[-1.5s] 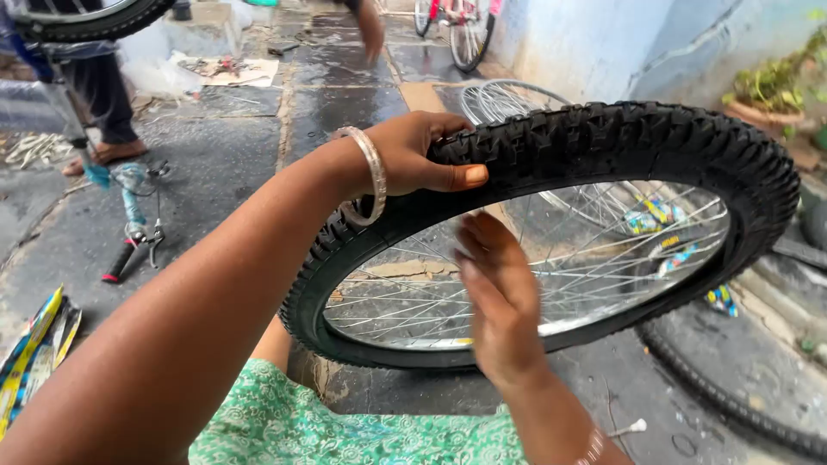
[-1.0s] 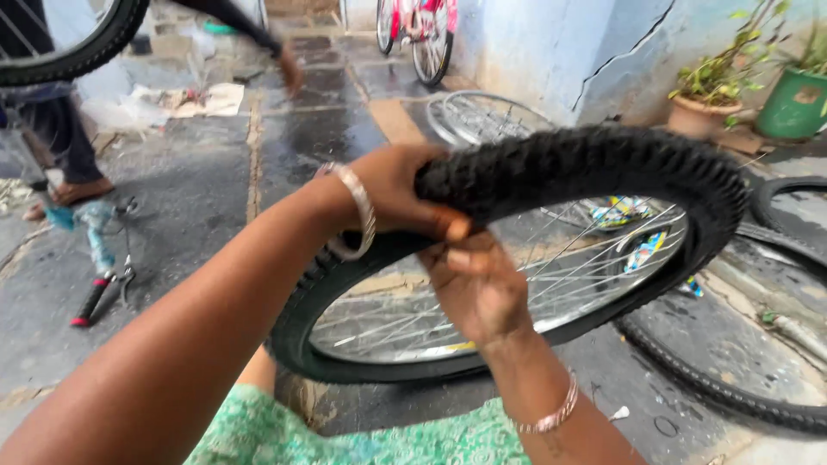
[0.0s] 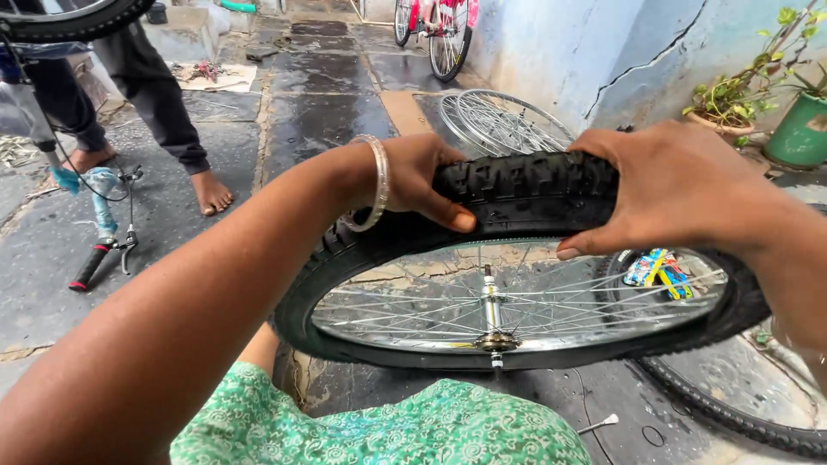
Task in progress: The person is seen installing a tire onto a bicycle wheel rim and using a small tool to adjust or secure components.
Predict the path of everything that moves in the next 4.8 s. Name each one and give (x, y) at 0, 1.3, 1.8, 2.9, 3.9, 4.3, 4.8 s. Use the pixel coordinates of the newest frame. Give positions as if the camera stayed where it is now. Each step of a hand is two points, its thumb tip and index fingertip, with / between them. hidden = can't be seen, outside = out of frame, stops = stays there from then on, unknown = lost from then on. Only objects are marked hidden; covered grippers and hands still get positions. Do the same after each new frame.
spoked bicycle wheel with black knobby tire: (517, 274) (482, 227) (486, 234) (467, 244) (468, 247) (474, 256) (472, 255)
left hand: (468, 233)/(470, 211) (374, 244)/(360, 201) (372, 242)/(365, 208) (366, 240)/(352, 205) (372, 246)/(356, 214) (371, 248)/(357, 209) (375, 245)/(357, 207)

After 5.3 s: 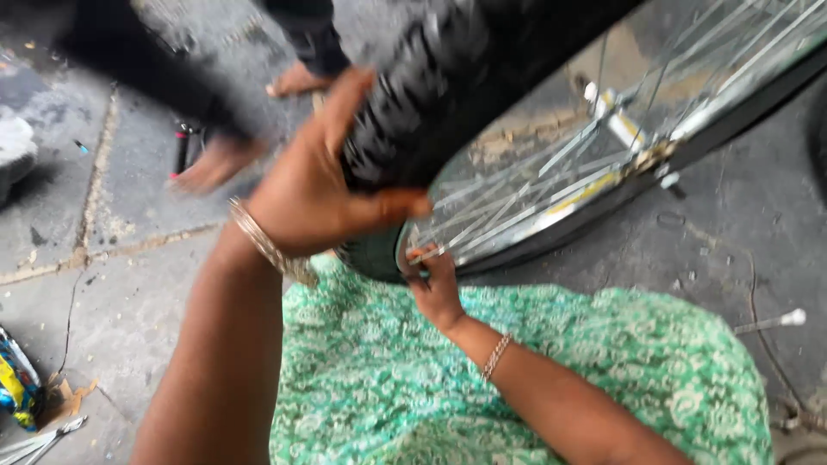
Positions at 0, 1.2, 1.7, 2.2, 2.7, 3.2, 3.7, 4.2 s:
spoked bicycle wheel with black knobby tire: (620, 110) (651, 96) (679, 110) (675, 105) (654, 131) (701, 136) (713, 161) (673, 213)
left hand: (422, 199)/(376, 85) (428, 225)/(413, 154) (429, 234)/(419, 169) (439, 244)/(418, 165) outside (572, 71)/(537, 23) (563, 114)/(526, 54) (549, 161)/(533, 14)
right hand: (407, 272)/(408, 260) (797, 168)/(662, 50) (581, 115)/(536, 75) (585, 64)/(536, 54) (526, 89)/(487, 74) (773, 25)/outside outside (614, 47)/(563, 20)

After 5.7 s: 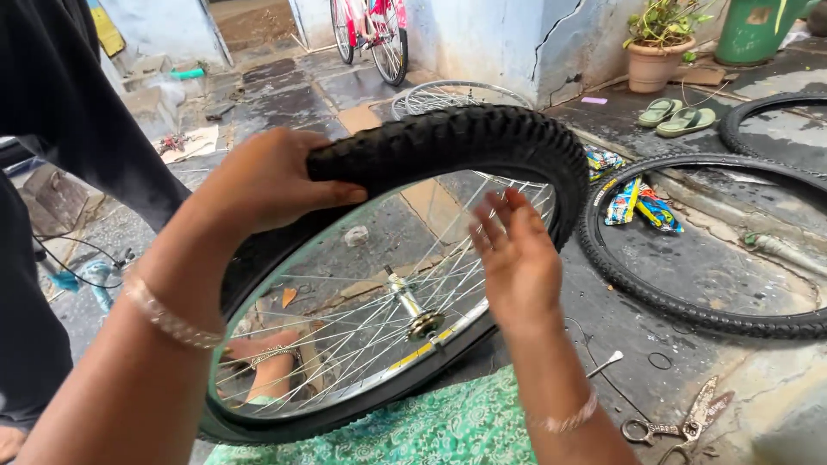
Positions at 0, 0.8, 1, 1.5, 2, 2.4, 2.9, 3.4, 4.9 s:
spoked bicycle wheel with black knobby tire: (394, 284) (397, 293) (378, 298) (372, 294) (377, 293) (397, 272) (394, 258) (386, 245) (401, 268)
left hand: (359, 203)/(335, 185) (285, 257)/(269, 237) (284, 259)/(271, 239) (320, 244)/(313, 208) (354, 229)/(341, 187) (389, 200)/(369, 155) (261, 347)/(229, 271) (277, 319)/(277, 279) (303, 310)/(280, 272)
right hand: (515, 211)/(495, 200) (595, 240)/(543, 184) (573, 207)/(523, 173) (548, 200)/(518, 225) (255, 340)/(267, 312) (256, 307)/(260, 277) (307, 218)/(303, 214) (330, 201)/(324, 199) (290, 351)/(287, 315)

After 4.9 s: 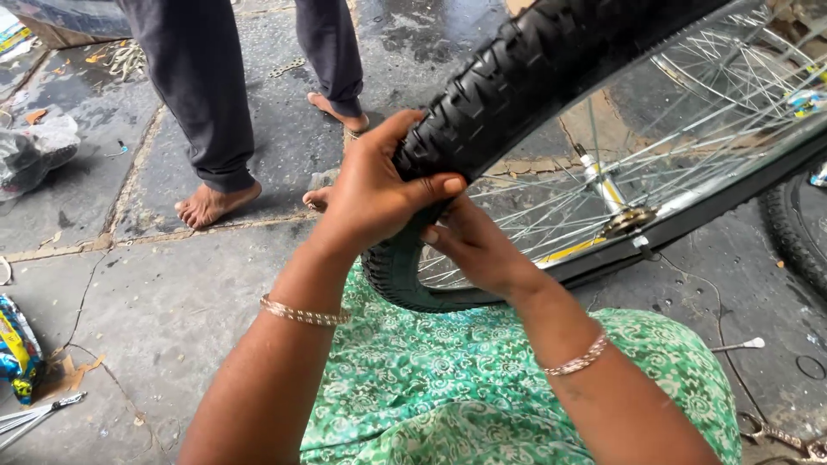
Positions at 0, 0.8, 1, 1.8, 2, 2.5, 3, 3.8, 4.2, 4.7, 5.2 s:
spoked bicycle wheel with black knobby tire: (607, 161) (615, 150) (616, 156) (616, 166) (628, 159) (608, 163) (599, 166) (600, 167) (599, 170) (613, 167) (626, 121)
left hand: (462, 180)/(442, 120) (484, 164)/(449, 112) (467, 200)/(439, 128) (444, 206)/(433, 175) (441, 209)/(429, 183) (445, 207)/(431, 176) (449, 201)/(434, 169) (453, 182)/(436, 143) (454, 185)/(436, 147) (464, 182)/(445, 143) (458, 148)/(444, 115)
right hand: (421, 220)/(422, 177) (428, 206)/(433, 186) (433, 209)/(433, 186) (418, 295)/(417, 268) (409, 295)/(398, 267) (403, 288)/(399, 271) (388, 285)/(391, 271) (423, 301)/(429, 273) (416, 299)/(414, 280) (415, 299)/(423, 278) (717, 199)/(750, 192)

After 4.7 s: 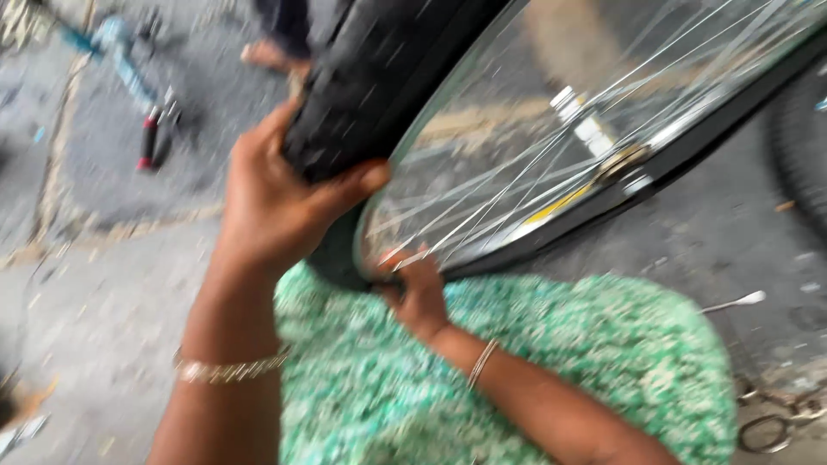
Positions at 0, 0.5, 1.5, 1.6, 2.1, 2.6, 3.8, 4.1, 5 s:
spoked bicycle wheel with black knobby tire: (594, 123) (610, 63) (513, 85) (549, 66) (551, 129) (550, 138) (544, 121) (540, 122) (535, 122)
small metal tire lever: (731, 304) (731, 304) (731, 304) (731, 304) (731, 304) (731, 304) hidden hidden (737, 325)
left hand: (388, 176)/(360, 119) (382, 124)/(363, 74) unknown
right hand: (377, 289)/(383, 266) (720, 142)/(759, 131) (661, 145)/(711, 113) (705, 157)/(751, 121) (732, 180)/(763, 159) (711, 177)/(754, 170) (652, 277)/(642, 251) (635, 281)/(638, 258) (704, 338)/(760, 334)

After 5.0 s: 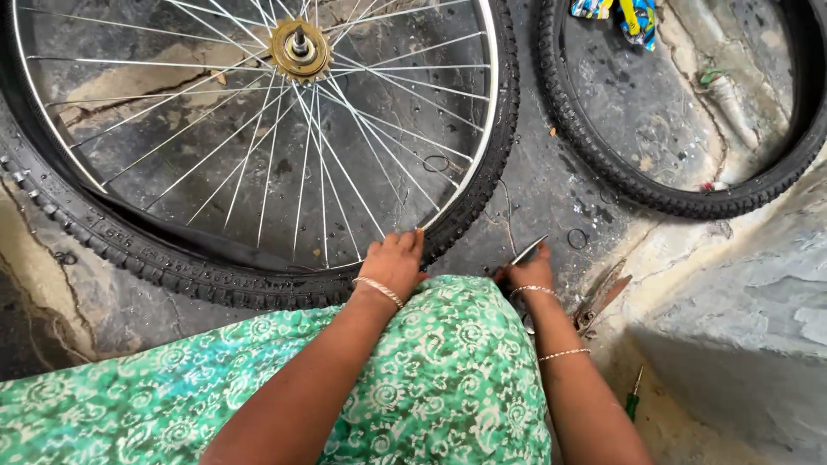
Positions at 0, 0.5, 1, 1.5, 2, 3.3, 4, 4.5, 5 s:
spoked bicycle wheel with black knobby tire: (284, 65) (287, 70) (294, 76) (303, 78) (307, 84) (319, 81) (285, 74) (295, 86) (312, 68)
small metal tire lever: (527, 252) (533, 206) (438, 163) (374, 165) (336, 174) (313, 159) (462, 236) (637, 305) (637, 305)
left hand: (415, 267)/(416, 230) (404, 265)/(415, 232) (409, 264)/(417, 231) (412, 266)/(418, 233) (413, 268)/(418, 245) (422, 258)/(425, 242) (381, 258)/(378, 215) (257, 292)/(230, 258) (380, 279)/(369, 213)
right hand: (506, 263)/(542, 244) (544, 239)/(543, 216) (504, 149)/(503, 149) (461, 147)/(456, 154) (434, 161)/(439, 157) (450, 148)/(450, 140) (527, 281)/(523, 257) (599, 294)/(593, 289) unknown

